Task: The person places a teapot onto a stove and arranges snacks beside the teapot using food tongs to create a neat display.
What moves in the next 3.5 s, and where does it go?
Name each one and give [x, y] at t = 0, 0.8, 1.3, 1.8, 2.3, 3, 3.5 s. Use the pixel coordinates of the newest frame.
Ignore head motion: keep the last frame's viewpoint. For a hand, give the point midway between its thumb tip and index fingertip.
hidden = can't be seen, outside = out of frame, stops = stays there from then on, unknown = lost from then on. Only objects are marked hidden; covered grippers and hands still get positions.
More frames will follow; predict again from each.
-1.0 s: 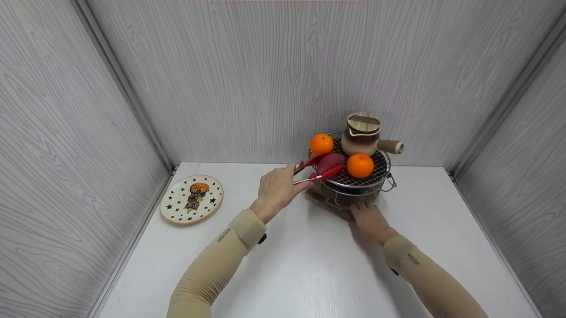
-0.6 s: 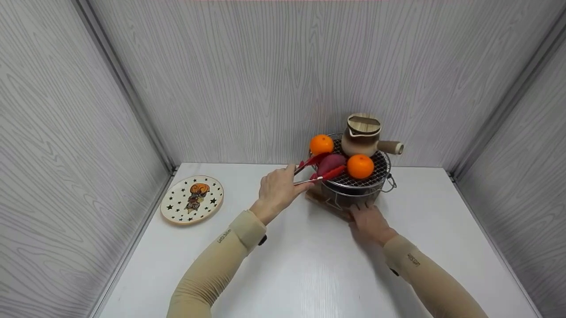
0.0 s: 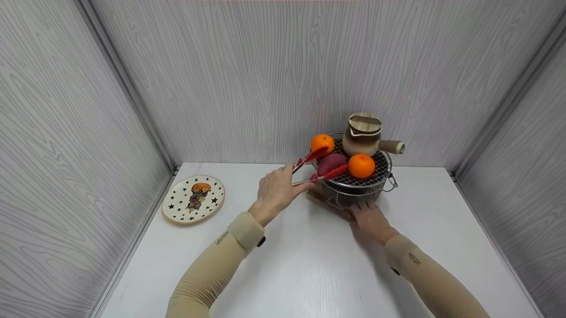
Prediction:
red-tipped metal food tongs: [308, 170] [284, 167] [270, 168] [259, 174] [252, 183] [250, 194] [251, 198]
left hand: [300, 177] [278, 171] [265, 172] [254, 177] [247, 186] [245, 197] [247, 199]

